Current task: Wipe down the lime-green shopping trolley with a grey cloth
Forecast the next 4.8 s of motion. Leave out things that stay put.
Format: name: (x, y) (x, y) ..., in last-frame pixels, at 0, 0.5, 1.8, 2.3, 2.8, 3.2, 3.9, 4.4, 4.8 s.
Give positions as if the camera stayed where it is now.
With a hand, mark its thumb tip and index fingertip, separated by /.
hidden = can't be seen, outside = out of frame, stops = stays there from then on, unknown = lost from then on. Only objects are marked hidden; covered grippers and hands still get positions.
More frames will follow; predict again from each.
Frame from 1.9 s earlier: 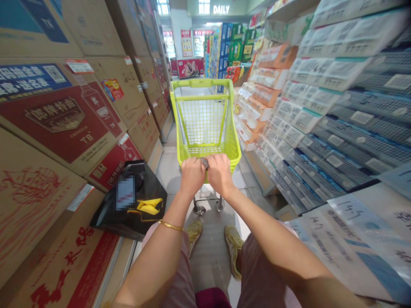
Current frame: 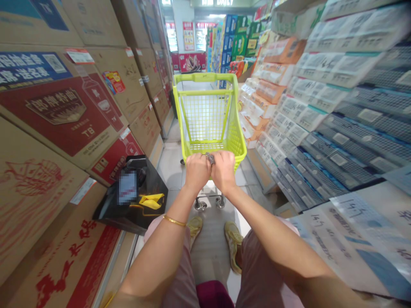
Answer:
grey cloth: (211, 158) (227, 157) (213, 160) (218, 158) (209, 160) (210, 161) (221, 164) (232, 159) (215, 162)
left hand: (208, 159)/(207, 164) (207, 157)/(203, 163) (207, 158)/(205, 164) (206, 158)/(204, 163) (206, 158)/(205, 164) (202, 156)/(203, 162) (218, 157)/(220, 162) (214, 156)/(215, 159) (214, 157)/(215, 161)
right hand: (214, 160)/(209, 156) (233, 161)/(226, 155) (218, 162)/(212, 157) (224, 162)/(219, 156) (213, 162)/(209, 158) (214, 164)/(210, 159) (225, 167)/(220, 159) (234, 163)/(231, 155) (217, 164)/(214, 156)

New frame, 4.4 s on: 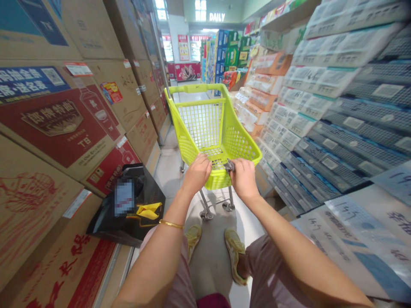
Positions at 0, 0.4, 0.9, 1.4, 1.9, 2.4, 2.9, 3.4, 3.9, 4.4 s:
lime-green shopping trolley: (211, 139) (210, 137) (208, 137) (209, 137) (207, 137) (204, 136) stops
grey cloth: (230, 166) (213, 170) (227, 165) (212, 168) (227, 164) (211, 166) (228, 160) (207, 165) (226, 161) (208, 165)
left hand: (212, 164)/(213, 166) (212, 164)/(213, 169) (210, 163)/(210, 168) (210, 163)/(210, 169) (208, 163)/(206, 167) (207, 165)/(206, 170) (205, 163)/(203, 169) stops
right hand: (232, 170)/(228, 162) (216, 172)/(212, 164) (227, 169)/(226, 162) (212, 172)/(209, 164) (228, 166)/(227, 161) (211, 169)/(209, 162) (230, 163)/(228, 157) (207, 168)/(205, 163) (227, 164)/(225, 159) (209, 168)/(207, 164)

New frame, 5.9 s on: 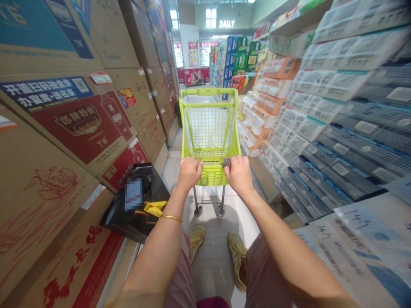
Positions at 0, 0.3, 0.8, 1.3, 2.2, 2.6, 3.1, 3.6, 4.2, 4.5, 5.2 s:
lime-green shopping trolley: (209, 139) (212, 139) (212, 139) (212, 139) (210, 138) (210, 139) (211, 139) (214, 138) (216, 137) (219, 135) (222, 137)
grey cloth: (226, 163) (220, 164) (231, 164) (214, 166) (211, 164) (227, 163) (209, 164) (222, 162) (210, 161) (215, 157) (203, 161)
left hand: (202, 162)/(200, 170) (213, 165)/(212, 170) (213, 163)/(212, 171) (210, 165)/(211, 171) (207, 163)/(207, 170) (208, 162)/(206, 170) (206, 163)/(205, 169) (203, 160)/(200, 168) (205, 162)/(208, 166) (210, 158)/(209, 165) (199, 159)/(197, 166)
right hand: (228, 165)/(226, 163) (222, 167)/(219, 162) (230, 167)/(228, 162) (214, 169)/(211, 164) (211, 167)/(209, 164) (227, 166)/(224, 161) (208, 167)/(207, 164) (222, 165)/(219, 162) (210, 165)/(207, 160) (215, 160)/(212, 155) (203, 165)/(200, 160)

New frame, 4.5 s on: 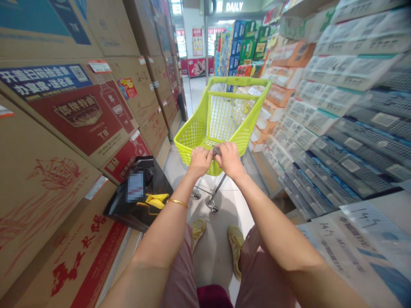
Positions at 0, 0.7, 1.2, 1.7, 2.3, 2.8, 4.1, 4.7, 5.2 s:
lime-green shopping trolley: (222, 127) (225, 129) (228, 131) (233, 130) (236, 130) (239, 129) (236, 134) (241, 136) (241, 139)
grey cloth: (216, 151) (205, 154) (216, 145) (206, 153) (206, 150) (199, 159) (190, 164) (187, 170) (187, 167)
left hand: (211, 151)/(210, 159) (200, 153)/(199, 159) (198, 155)/(195, 160) (197, 152)/(195, 160) (200, 150)/(202, 157) (198, 148)/(195, 156) (194, 148)/(186, 157) (191, 149)/(183, 158) (191, 150)/(182, 158)
right hand: (217, 154)/(214, 149) (204, 158)/(201, 153) (219, 149)/(214, 144) (208, 155)/(204, 150) (207, 154)/(205, 148) (199, 165)/(196, 162) (191, 167)/(187, 165) (190, 178)/(189, 177) (189, 174)/(186, 173)

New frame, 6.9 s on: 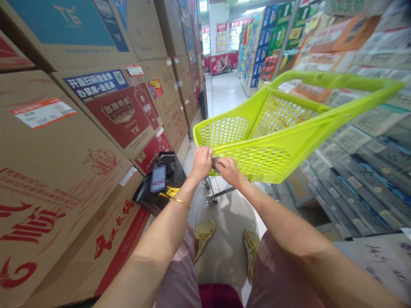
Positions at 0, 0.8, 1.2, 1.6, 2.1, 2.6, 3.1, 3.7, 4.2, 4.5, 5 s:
lime-green shopping trolley: (265, 135) (266, 136) (273, 145) (277, 149) (279, 146) stops
grey cloth: (215, 163) (212, 153) (207, 163) (215, 153) (212, 168) (218, 156) (218, 164) (218, 155) (217, 168) (218, 165) (220, 162)
left hand: (211, 149)/(213, 154) (206, 147)/(203, 154) (206, 146)/(203, 154) (208, 148)/(208, 154) (210, 147)/(211, 154) (211, 149)/(213, 153) (209, 164)/(209, 161) (214, 163)/(214, 165) (214, 163)/(215, 164) (214, 164)/(216, 164) (216, 163)/(215, 168)
right hand: (217, 168)/(213, 166) (214, 159)/(210, 157) (210, 170)/(208, 169) (215, 158)/(211, 155) (214, 174)/(212, 174) (220, 163)/(216, 161) (220, 171)/(216, 169) (220, 160)/(214, 155) (218, 174)/(217, 173) (219, 168)/(217, 165) (221, 167)/(218, 164)

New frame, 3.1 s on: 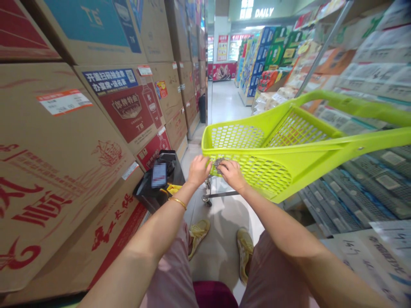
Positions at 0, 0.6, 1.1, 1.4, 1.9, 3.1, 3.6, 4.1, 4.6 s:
grey cloth: (219, 163) (219, 155) (217, 167) (218, 164) (221, 162) (221, 167) (224, 160) (221, 167) (221, 163)
left hand: (211, 162)/(210, 160) (215, 163)/(214, 164) stops
right hand: (220, 170)/(217, 168) (221, 160)/(216, 155) (217, 173)/(217, 172) (220, 166)/(217, 165) (221, 166)/(219, 163) (221, 171)/(219, 168) (224, 163)/(221, 161) (221, 173)/(219, 171) (221, 164)/(219, 162)

